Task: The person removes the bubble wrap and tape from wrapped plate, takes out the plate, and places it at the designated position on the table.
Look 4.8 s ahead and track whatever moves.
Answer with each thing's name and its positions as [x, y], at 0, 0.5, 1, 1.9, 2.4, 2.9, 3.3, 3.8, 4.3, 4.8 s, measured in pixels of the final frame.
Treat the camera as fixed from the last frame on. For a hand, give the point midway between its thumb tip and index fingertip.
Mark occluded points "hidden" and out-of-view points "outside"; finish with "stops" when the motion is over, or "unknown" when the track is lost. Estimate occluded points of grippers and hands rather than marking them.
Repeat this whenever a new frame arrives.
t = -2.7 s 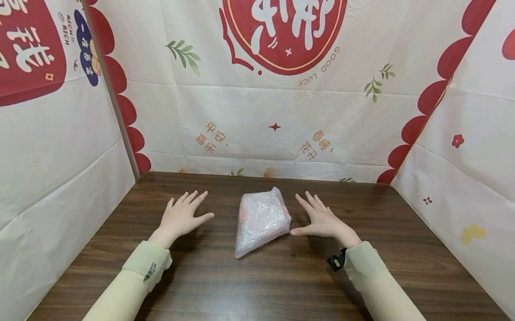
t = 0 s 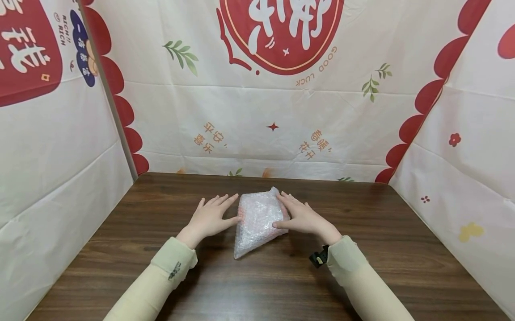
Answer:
left hand: [248, 206] [251, 207] [254, 210] [257, 213] [257, 215] [260, 216] [259, 215] [256, 224] [257, 219] [256, 223]
right hand: [283, 208] [279, 208] [273, 212] [269, 223] [269, 227] [269, 229] [270, 231] [271, 232] [267, 226] [258, 221]

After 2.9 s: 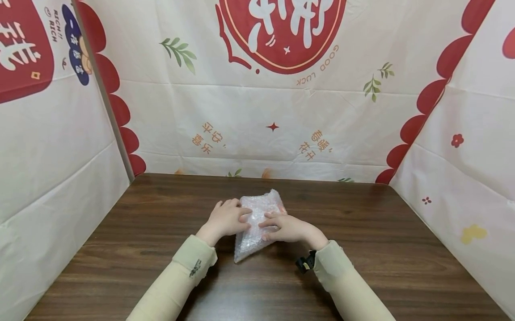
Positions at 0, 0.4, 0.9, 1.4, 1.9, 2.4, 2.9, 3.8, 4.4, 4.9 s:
left hand: [260, 218] [259, 217] [256, 226] [257, 221] [256, 225] [252, 229] stops
right hand: [270, 232] [271, 234] [272, 235] [268, 229] [258, 223] [260, 220] [267, 218] [268, 221] [268, 225] [264, 218]

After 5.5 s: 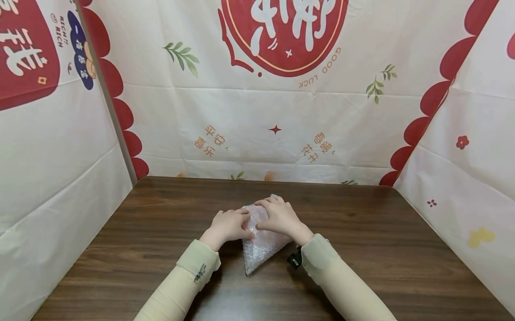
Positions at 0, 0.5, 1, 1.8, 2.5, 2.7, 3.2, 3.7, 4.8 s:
clear bubble wrap sheet: [264, 231] [264, 231] [263, 230] [264, 230] [266, 231] [267, 231] [267, 233] [270, 237] [277, 246]
right hand: [264, 215] [265, 214] [268, 214] [277, 213] [284, 218] [286, 220] [291, 224] [303, 245] [310, 262]

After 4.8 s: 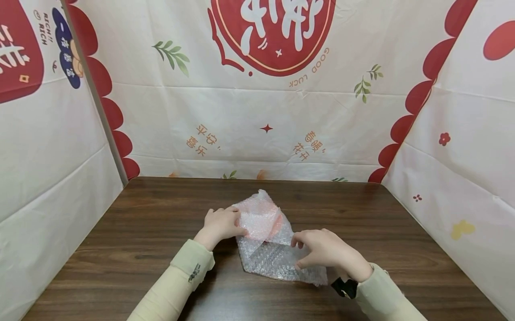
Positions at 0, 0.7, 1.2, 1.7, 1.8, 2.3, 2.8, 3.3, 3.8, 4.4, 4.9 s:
left hand: [252, 230] [252, 229] [250, 231] [251, 231] [252, 231] [251, 231] [251, 229] [271, 214] [287, 245] stops

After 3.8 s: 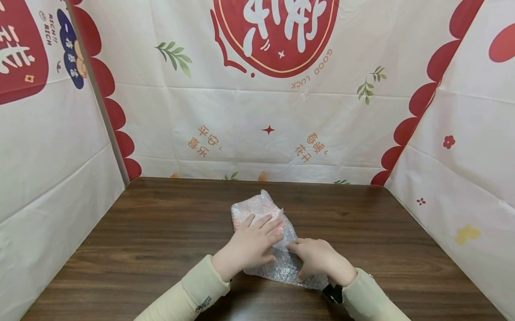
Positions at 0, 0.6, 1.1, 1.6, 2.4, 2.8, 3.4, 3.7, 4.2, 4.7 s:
left hand: [288, 248] [287, 248] [286, 248] [284, 246] [283, 244] [282, 242] [278, 236] [272, 228] [270, 221] [266, 214]

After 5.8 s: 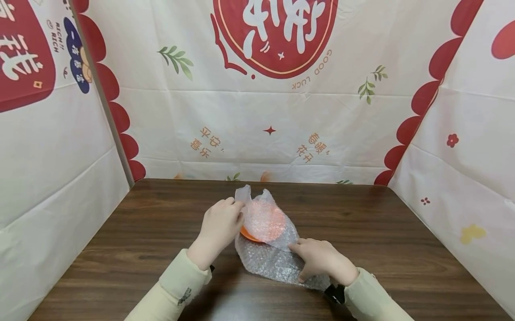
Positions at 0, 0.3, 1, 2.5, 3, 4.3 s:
clear bubble wrap sheet: [269, 241] [267, 241] [260, 240] [257, 241] stops
left hand: [250, 211] [242, 212] [223, 221] [207, 244] [207, 246] [212, 247]
right hand: [303, 263] [302, 263] [302, 264] [302, 264] [302, 264] [290, 249]

